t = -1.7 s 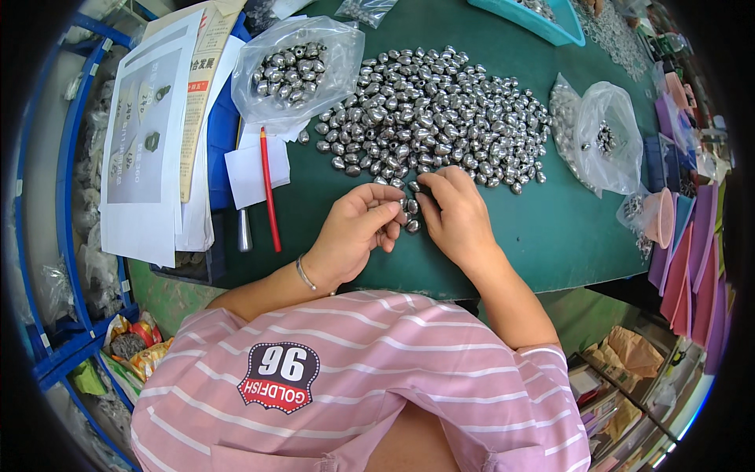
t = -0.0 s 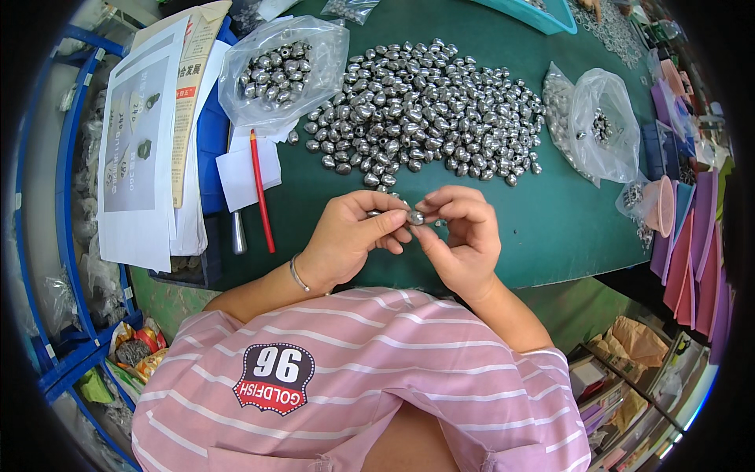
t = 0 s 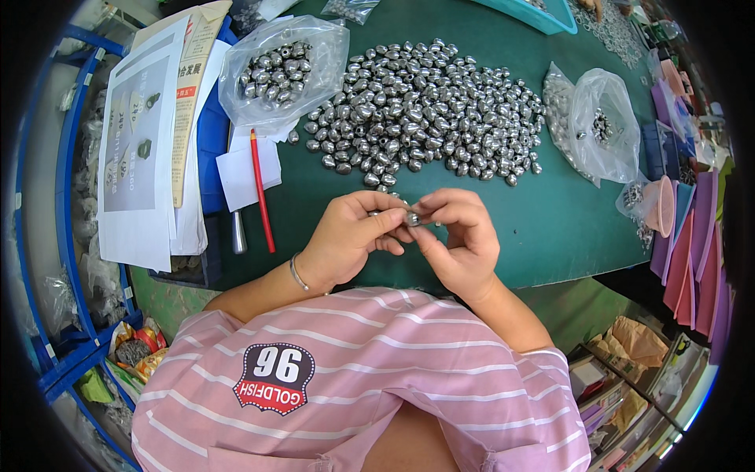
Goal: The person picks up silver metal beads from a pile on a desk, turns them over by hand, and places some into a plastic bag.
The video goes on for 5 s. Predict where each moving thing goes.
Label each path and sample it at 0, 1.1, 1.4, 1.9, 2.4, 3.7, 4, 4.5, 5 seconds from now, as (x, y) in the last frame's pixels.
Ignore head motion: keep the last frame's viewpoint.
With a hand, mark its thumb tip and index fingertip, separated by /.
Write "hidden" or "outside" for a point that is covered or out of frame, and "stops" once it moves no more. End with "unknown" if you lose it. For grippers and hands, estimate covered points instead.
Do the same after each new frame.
small handful of silver beads: (374, 214) (370, 211) (369, 211) (370, 213) (362, 208) (375, 219) (377, 220) (377, 219) (341, 197)
left hand: (397, 211)/(407, 208) (374, 194)/(383, 193) (392, 205)/(400, 199) (398, 216)/(403, 208) (389, 210)/(394, 201) (405, 226)/(411, 221) (408, 231)/(411, 226) (406, 223)/(409, 220) (364, 186)/(369, 186)
right hand: (415, 228)/(436, 210) (410, 213)/(413, 197) (413, 213)/(416, 208) (413, 227)/(436, 206) (581, 139)/(591, 134) (418, 228)/(440, 213) (419, 230)/(438, 216) (431, 223)/(443, 215) (424, 225)/(409, 217)

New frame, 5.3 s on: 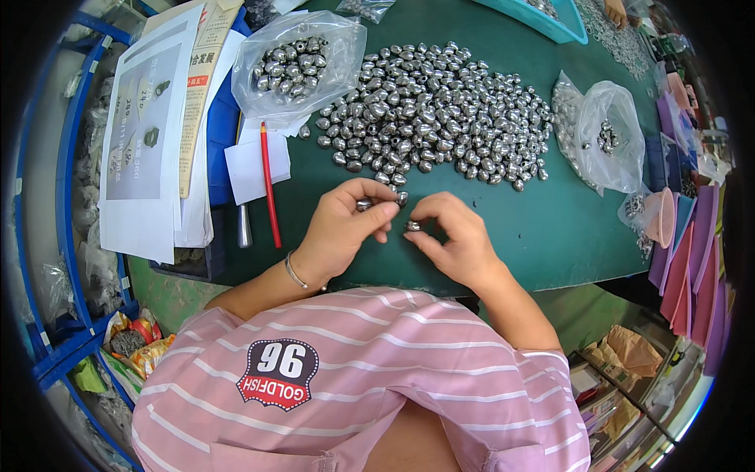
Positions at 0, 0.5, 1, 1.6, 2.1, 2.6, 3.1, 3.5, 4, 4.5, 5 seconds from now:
silver oval bead: hidden hidden hidden (393, 207) (412, 218) (417, 222) hidden hidden hidden hidden hidden
silver oval bead: hidden hidden hidden hidden hidden hidden (389, 208) (388, 212) (407, 218) hidden hidden
small handful of silver beads: (365, 204) (383, 219) (384, 220) (369, 221) (370, 212) (372, 217) (354, 211) (359, 211) (366, 212) (341, 201) (317, 191)
left hand: (392, 205)/(394, 198) (407, 224)/(417, 218) (406, 219)/(417, 219) (380, 196)/(386, 200) (397, 213)/(399, 212) (403, 224)/(403, 219) (363, 185)/(371, 190) (366, 187)/(371, 188) (393, 211)/(398, 211) (357, 187)/(361, 185) (316, 163)/(317, 152)
right hand: (414, 235)/(416, 220) (415, 237)/(445, 209) (417, 240)/(431, 225) (411, 209)/(406, 199) (409, 223)/(427, 201) (416, 231)/(437, 204) (599, 145)/(609, 139) (396, 218)/(396, 204) (404, 228)/(415, 214) (568, 137)/(578, 127) (368, 193)/(353, 179)

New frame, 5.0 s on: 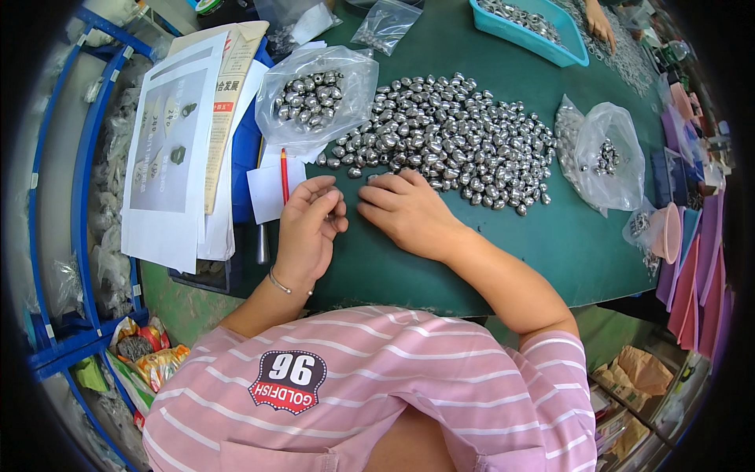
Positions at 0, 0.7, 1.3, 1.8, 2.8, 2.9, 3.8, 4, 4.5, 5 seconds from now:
red pencil: (285, 189) (285, 189) (285, 189) (285, 189) (248, 219) (245, 219) (256, 224) stops
small white paper slip: (275, 190) (275, 190) (275, 190) (279, 191) (292, 179) stops
silver oval bead: hidden hidden hidden (453, 238) (466, 237) (467, 238) (447, 236) (446, 242) (437, 246) hidden
left hand: (331, 189)/(332, 178) (325, 173)/(318, 157) (387, 200)/(386, 157) (352, 221)/(339, 190) (252, 258)/(252, 230) (250, 258)/(251, 230) (431, 241)/(437, 231) (429, 243)/(436, 235) (426, 237)/(438, 239) (420, 230)/(431, 236)
right hand: (379, 218)/(365, 205) (452, 220)/(452, 203) (443, 240)/(448, 211) (452, 244)/(459, 232) (464, 241)/(467, 231) (466, 241)/(470, 232) (446, 247)/(471, 223) (445, 250)/(470, 234) (446, 257)/(460, 248) (469, 218)/(465, 207)

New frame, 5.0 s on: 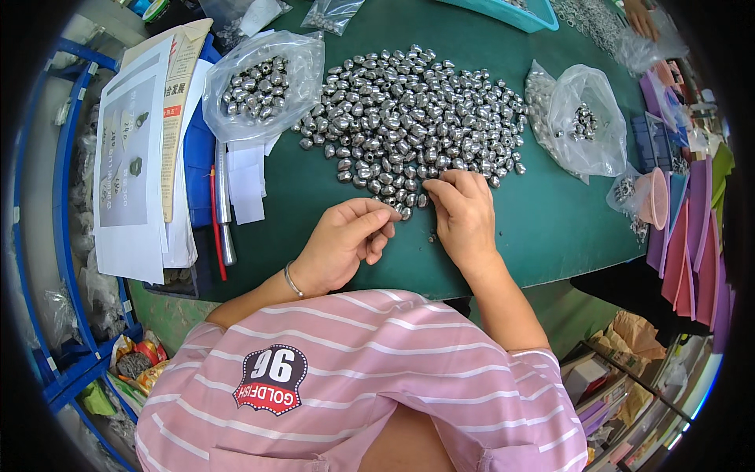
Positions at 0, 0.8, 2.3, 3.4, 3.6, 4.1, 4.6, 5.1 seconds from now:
silver oval bead: (426, 189) (417, 229) hidden hidden hidden hidden hidden hidden
silver oval bead: hidden hidden (418, 216) (399, 228) (375, 224) hidden hidden hidden
silver oval bead: hidden hidden hidden hidden hidden (411, 209) (410, 230) (410, 234)
left hand: (383, 213)/(397, 219) (403, 228)/(407, 226) (390, 221)/(396, 219) (384, 217)/(398, 215) (373, 209)/(388, 211) (384, 217)/(392, 213) (396, 232)/(399, 226) (397, 233)/(400, 229)
right hand: (438, 194)/(432, 184) (414, 242)/(441, 213) (417, 224)/(426, 210) (419, 230)/(431, 226) (429, 203)/(433, 197) (416, 217)/(420, 204) (408, 239)/(428, 213) (408, 237)/(425, 225)

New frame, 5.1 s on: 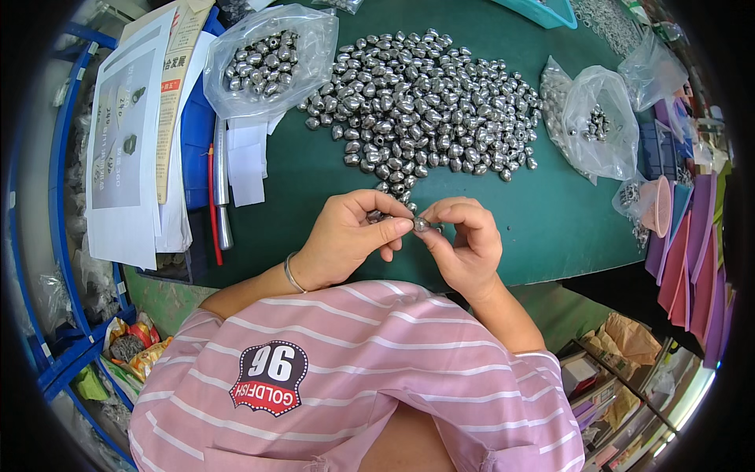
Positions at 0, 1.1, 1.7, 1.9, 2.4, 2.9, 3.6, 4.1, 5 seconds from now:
silver oval bead: hidden (417, 193) (517, 156) hidden hidden hidden hidden hidden hidden
silver oval bead: hidden hidden hidden hidden (408, 188) (410, 210) (413, 211) (416, 211) hidden
left hand: (406, 223)/(409, 219) (400, 213)/(401, 206) (396, 209)/(397, 204) (396, 208)/(397, 203) (394, 208)/(397, 198) (400, 214)/(402, 203) (400, 215)/(403, 205) (399, 213)/(408, 208) (317, 127)/(329, 111)
right hand: (417, 227)/(437, 216) (423, 202)/(430, 180) (507, 166)/(517, 162) (558, 145)/(564, 136) (418, 198)/(415, 180) (414, 221)/(431, 191) (415, 224)/(436, 196) (419, 222)/(439, 208) (414, 216)/(416, 203)

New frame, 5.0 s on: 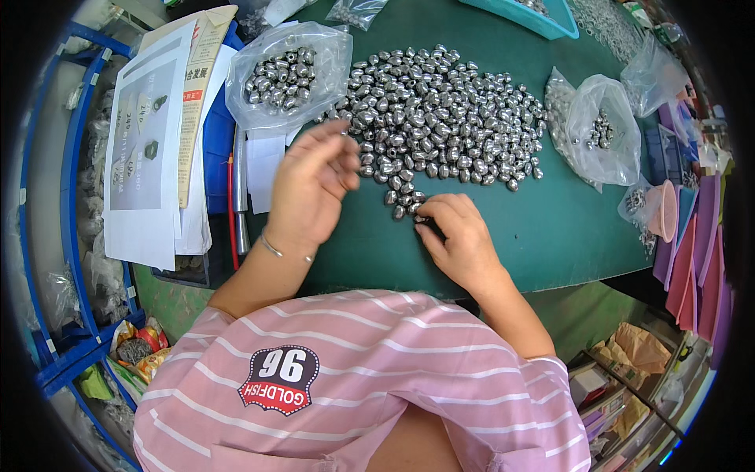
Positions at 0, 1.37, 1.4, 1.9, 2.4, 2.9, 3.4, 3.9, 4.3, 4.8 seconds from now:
pile of silver beads: (439, 118) (439, 118) (439, 118) (439, 118) (435, 114) (449, 114) (460, 121) (462, 129) (459, 132) (457, 139)
silver oval bead: (420, 217) (405, 216) (405, 218) (573, 144) hidden hidden hidden hidden hidden hidden
left hand: (333, 140)/(343, 124) (401, 226)/(399, 196) (401, 226)/(398, 197) (388, 216)/(390, 181) (334, 148)/(318, 122) (363, 113)/(337, 100) (390, 110)/(373, 90) (456, 168)/(444, 118) (432, 238)/(442, 154) (426, 232)/(417, 153)
right hand: (425, 226)/(426, 213) (421, 226)/(422, 208) (419, 226)/(422, 209) (562, 150)/(577, 142) (391, 126)/(383, 100) (348, 105)/(354, 82) (387, 126)/(380, 111) (442, 182)/(439, 150) (441, 226)/(453, 173) (489, 189)/(501, 165)

